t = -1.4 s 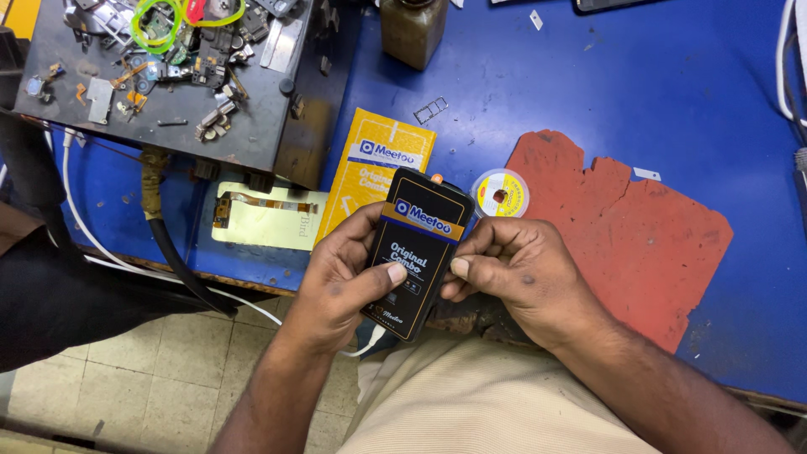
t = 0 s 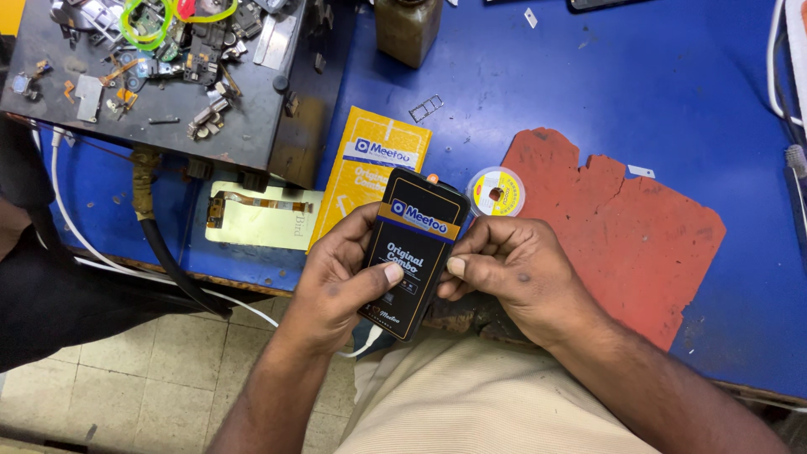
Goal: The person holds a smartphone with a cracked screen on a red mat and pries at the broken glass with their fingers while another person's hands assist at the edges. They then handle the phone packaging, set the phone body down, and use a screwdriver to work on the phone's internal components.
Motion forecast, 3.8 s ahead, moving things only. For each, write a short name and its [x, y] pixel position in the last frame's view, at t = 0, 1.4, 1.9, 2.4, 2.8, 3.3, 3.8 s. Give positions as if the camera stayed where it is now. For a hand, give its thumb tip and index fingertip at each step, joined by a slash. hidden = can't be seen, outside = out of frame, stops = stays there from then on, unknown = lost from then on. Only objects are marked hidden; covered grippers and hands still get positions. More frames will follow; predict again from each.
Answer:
smartphone with exposed battery: [411, 255] [415, 254] [405, 247] [398, 234] [526, 248] [519, 241] [503, 244]
wire spool with yellow label: [496, 193] [496, 193] [502, 178] [522, 13] [483, 84] stops
black phone back cover: [605, 4] [605, 4] [605, 4] [605, 4] [605, 4] [605, 4] [633, 15]
left hand: [394, 270]/[399, 210] [400, 272]/[406, 211] [392, 267]/[386, 205] [386, 259]/[378, 196] [488, 299]/[522, 243] [519, 285]/[558, 247] [474, 301]/[518, 266]
right hand: [457, 262]/[458, 262] [463, 255]/[460, 255] [500, 197]/[481, 131] [502, 81]/[499, 5] [498, 117]/[484, 48] [649, 29]/[652, 9] [604, 18]/[603, 24]

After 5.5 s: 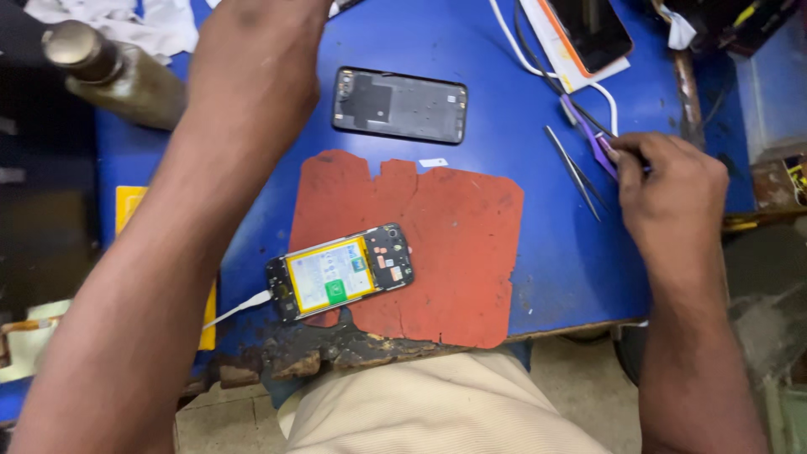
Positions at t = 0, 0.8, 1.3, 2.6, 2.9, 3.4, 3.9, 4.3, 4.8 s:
smartphone with exposed battery: [340, 271] [340, 271] [340, 271] [360, 269] stops
purple precision screwdriver: [610, 151] [652, 92] [508, 73] [446, 205] [443, 211] hidden hidden hidden [502, 92]
left hand: [290, 34]/[321, 4] [286, 224]/[306, 218] [311, 223]/[312, 216] [389, 301]/[374, 262] stops
right hand: [617, 149]/[618, 138] [694, 97]/[678, 85] [507, 88]/[538, 51] [450, 218]/[477, 177] [443, 224]/[472, 187] [404, 251]/[405, 228] [413, 254]/[404, 231] [403, 261]/[398, 235] [502, 105]/[535, 72]

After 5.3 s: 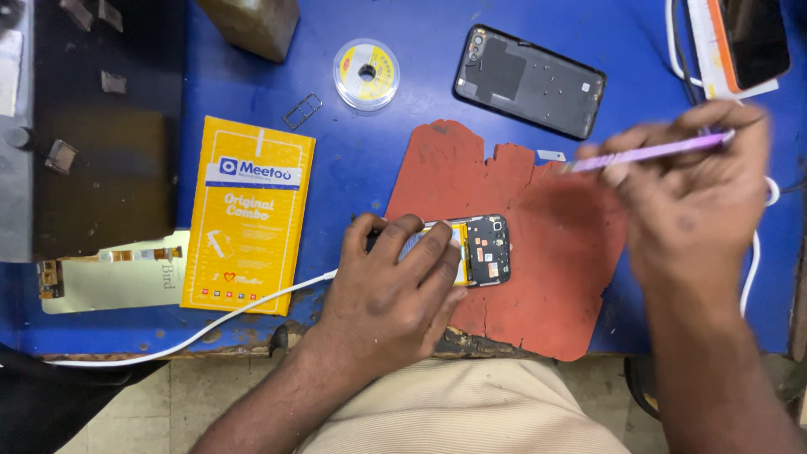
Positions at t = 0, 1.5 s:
purple precision screwdriver: [646, 153] [545, 230]
right hand: [615, 169]/[685, 131] [531, 243]/[566, 207]

